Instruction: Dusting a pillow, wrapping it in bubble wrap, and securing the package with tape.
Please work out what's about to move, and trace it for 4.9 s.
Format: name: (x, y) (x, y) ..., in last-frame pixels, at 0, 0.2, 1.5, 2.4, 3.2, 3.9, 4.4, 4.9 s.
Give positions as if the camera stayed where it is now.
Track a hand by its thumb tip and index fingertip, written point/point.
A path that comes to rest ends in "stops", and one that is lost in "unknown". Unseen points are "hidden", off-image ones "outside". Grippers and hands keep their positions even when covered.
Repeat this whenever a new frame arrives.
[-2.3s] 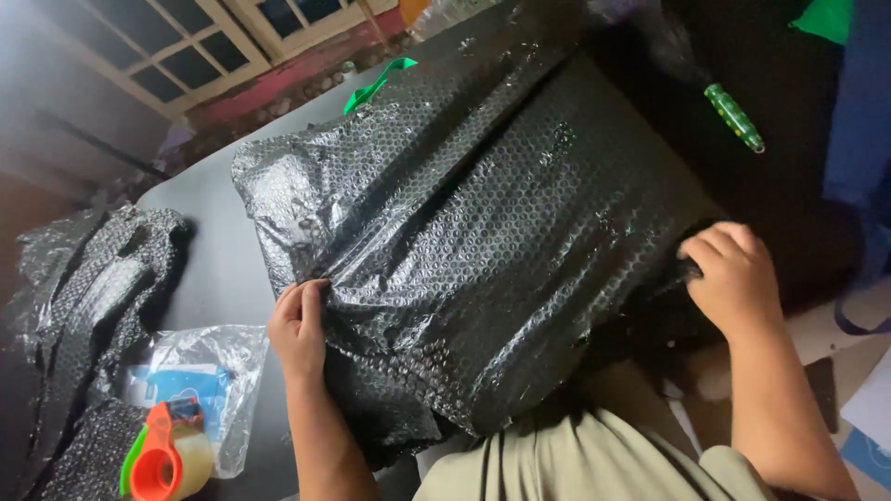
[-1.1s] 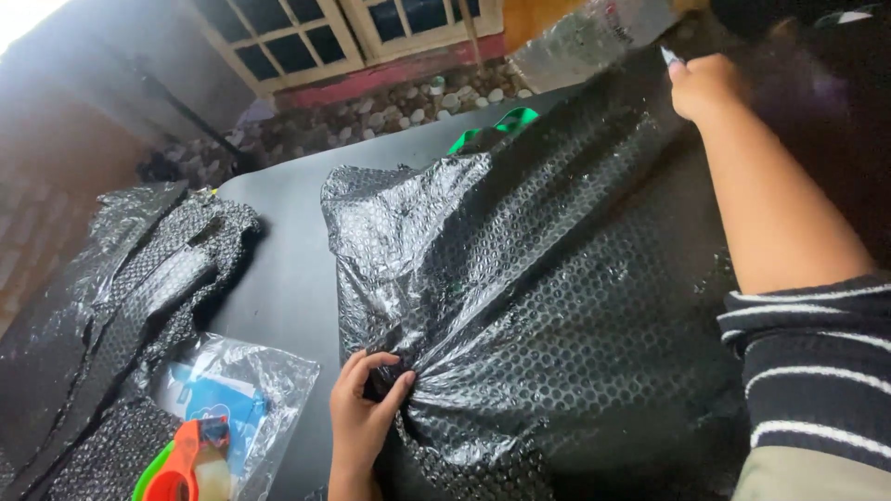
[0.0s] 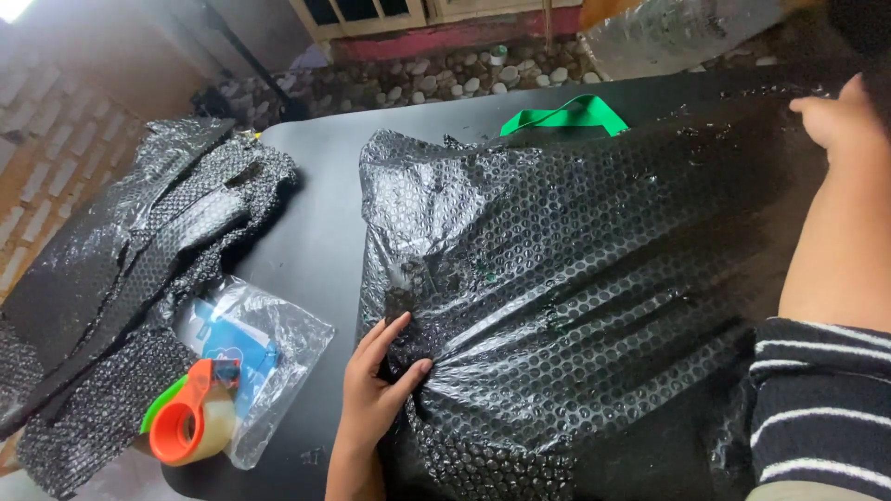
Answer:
black bubble wrap sheet: (585, 285) (577, 302) (590, 337) (625, 368) (623, 321) (616, 298) (613, 270) (600, 262)
left hand: (426, 364)/(407, 316) (428, 361)/(408, 316) (427, 426)/(425, 403) (443, 473)/(432, 409) (432, 401)/(425, 360) (465, 268)/(432, 214) (465, 263)/(438, 218) (459, 264)/(438, 220)
right hand: (794, 103)/(844, 87) (761, 63)/(778, 24) (419, 324)/(401, 276) outside (724, 461)/(734, 416) (717, 244)/(750, 187) (698, 245)/(726, 192) (703, 245)/(725, 194)

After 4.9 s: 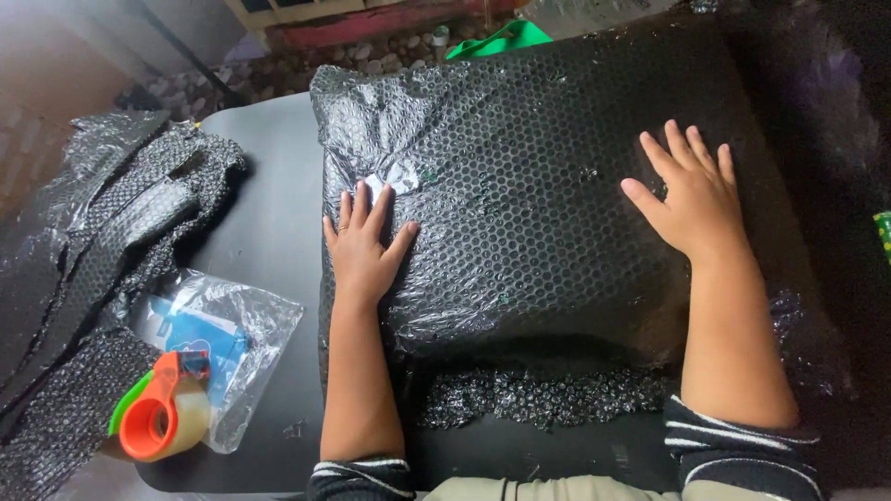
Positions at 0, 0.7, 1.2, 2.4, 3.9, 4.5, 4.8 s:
black bubble wrap sheet: (543, 209) (542, 205) (546, 205) (548, 226) (538, 266) stops
orange and green tape dispenser: (164, 411) (164, 411) (164, 411) (164, 411) (472, 391) (510, 390) (516, 392)
left hand: (415, 223)/(390, 186) (412, 224)/(390, 188) (410, 225)/(390, 190) (387, 224)/(380, 205) (444, 423)/(447, 393) (499, 445)/(501, 412) (515, 449)/(511, 423)
right hand: (628, 182)/(644, 136) (627, 183)/(643, 136) (626, 183)/(642, 136) (587, 317)/(588, 262) (570, 400)/(564, 384) (544, 394)/(559, 363) (549, 381)/(567, 346)

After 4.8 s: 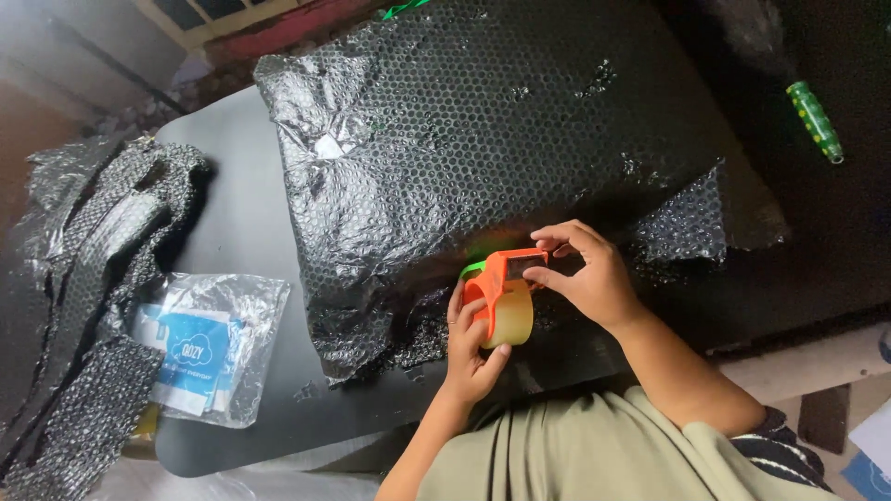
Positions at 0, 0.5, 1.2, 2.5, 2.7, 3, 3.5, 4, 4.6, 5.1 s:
orange and green tape dispenser: (503, 299) (496, 298) (497, 288) (529, 322) (529, 317) (531, 316) (530, 315) (527, 321) (476, 320) outside
piece of clear tape: hidden hidden hidden (577, 254) (587, 257) (590, 257) (567, 262) (622, 253) (624, 315) (401, 456)
left hand: (509, 344)/(503, 327) (518, 344)/(504, 331) (523, 333)/(499, 326) (527, 376)/(496, 351) (524, 368)/(496, 348) (526, 368)/(497, 349) (526, 366)/(510, 344) (526, 367)/(506, 342) (452, 364)/(453, 333) outside
right hand: (525, 270)/(533, 235) (519, 270)/(522, 250) (526, 283)/(541, 288) (571, 254)/(604, 249) (582, 260)/(619, 261) (585, 256)/(619, 260) (556, 262)/(575, 268) (608, 249)/(626, 252) (635, 304)/(641, 295) (412, 432)/(410, 424)

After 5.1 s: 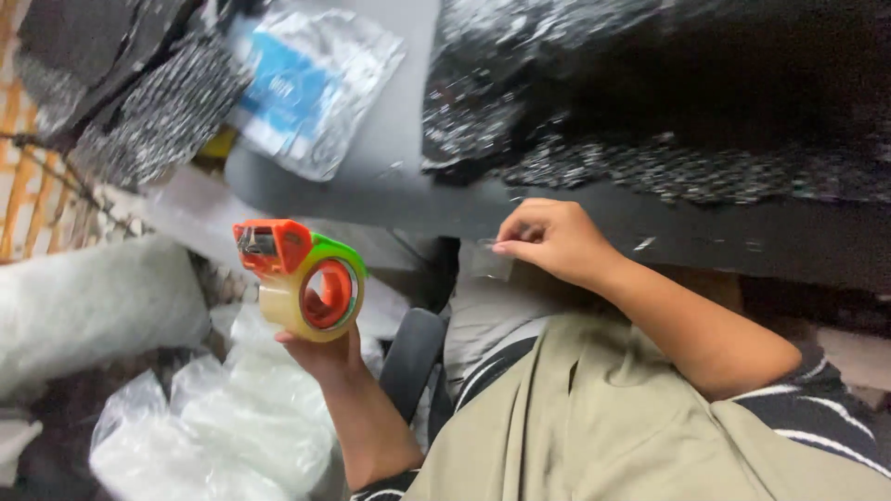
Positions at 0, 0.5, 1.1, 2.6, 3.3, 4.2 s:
orange and green tape dispenser: (303, 278) (281, 299) (252, 315) (283, 293) (300, 291) (336, 289)
piece of clear tape: (489, 259) (360, 233) (279, 225) (283, 216) stops
left hand: (270, 330)/(298, 285) (274, 331)/(267, 315) (246, 333)/(249, 327) (314, 316)/(296, 334) (307, 324)/(313, 304) (325, 322)/(329, 296)
right hand: (498, 248)/(500, 239) (356, 219)/(357, 215) (281, 207)/(283, 206) (278, 261)/(281, 247) (272, 269)/(284, 271) (328, 212)/(339, 184)

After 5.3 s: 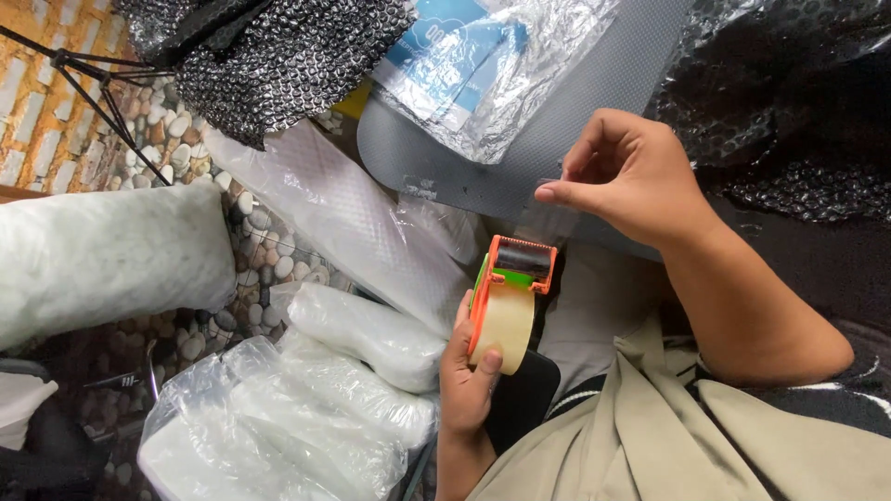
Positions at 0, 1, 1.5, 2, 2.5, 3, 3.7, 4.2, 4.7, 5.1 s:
orange and green tape dispenser: (508, 303) (493, 318) (474, 318) (473, 318) (396, 329) (397, 319) (435, 309) (454, 310) (476, 312) (511, 322)
piece of clear tape: (546, 214) (513, 237) (494, 248) (499, 246) (477, 219) (461, 216) stops
left hand: (496, 349)/(494, 308) (486, 363)/(485, 334) (465, 362)/(454, 376) (465, 364)/(451, 383) (399, 378)/(389, 346) (409, 368)/(393, 343) (448, 347)/(439, 343) (461, 328)/(443, 363) (490, 334)/(467, 347) (526, 371)/(487, 366)
right hand: (538, 193)/(578, 177) (492, 228)/(521, 202) (478, 247)/(501, 229) (491, 242)/(515, 223) (474, 201)/(496, 179) (460, 200)/(467, 174) (434, 279)/(442, 261) (477, 275)/(486, 285) (484, 307)/(512, 294) (536, 276)/(573, 278)

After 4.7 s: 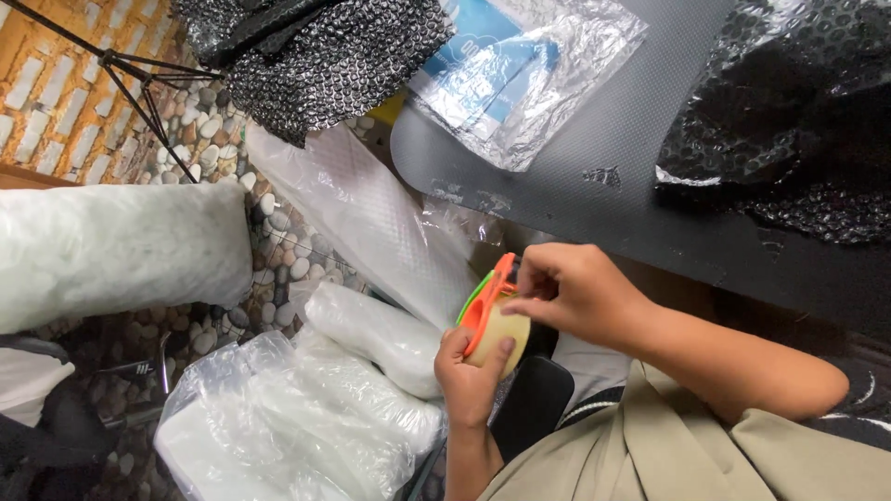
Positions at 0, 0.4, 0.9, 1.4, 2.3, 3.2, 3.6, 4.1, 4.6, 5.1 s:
orange and green tape dispenser: (494, 317) (531, 327) (554, 330) (526, 337) (472, 356) (468, 314) (502, 312) (520, 318) (542, 332) (536, 337)
piece of clear tape: hidden (569, 273) (604, 256) (561, 261) (581, 227) (537, 226) stops
left hand: (508, 339)/(484, 352) (544, 375)/(505, 369) (544, 400)/(535, 349) (514, 384)/(503, 371) (466, 405)/(456, 374) (473, 376)/(449, 334) (506, 376)/(499, 345) (539, 382)/(513, 375) (531, 357)/(513, 372) (542, 365)/(527, 364)
right hand: (506, 309)/(534, 298) (560, 279)/(597, 283) (595, 241)/(638, 244) (548, 248)/(582, 242) (580, 199)/(613, 203) (537, 225)/(556, 206) (529, 244)/(536, 208) (530, 273)/(543, 266) (576, 297)/(591, 305) (553, 316)/(584, 312)

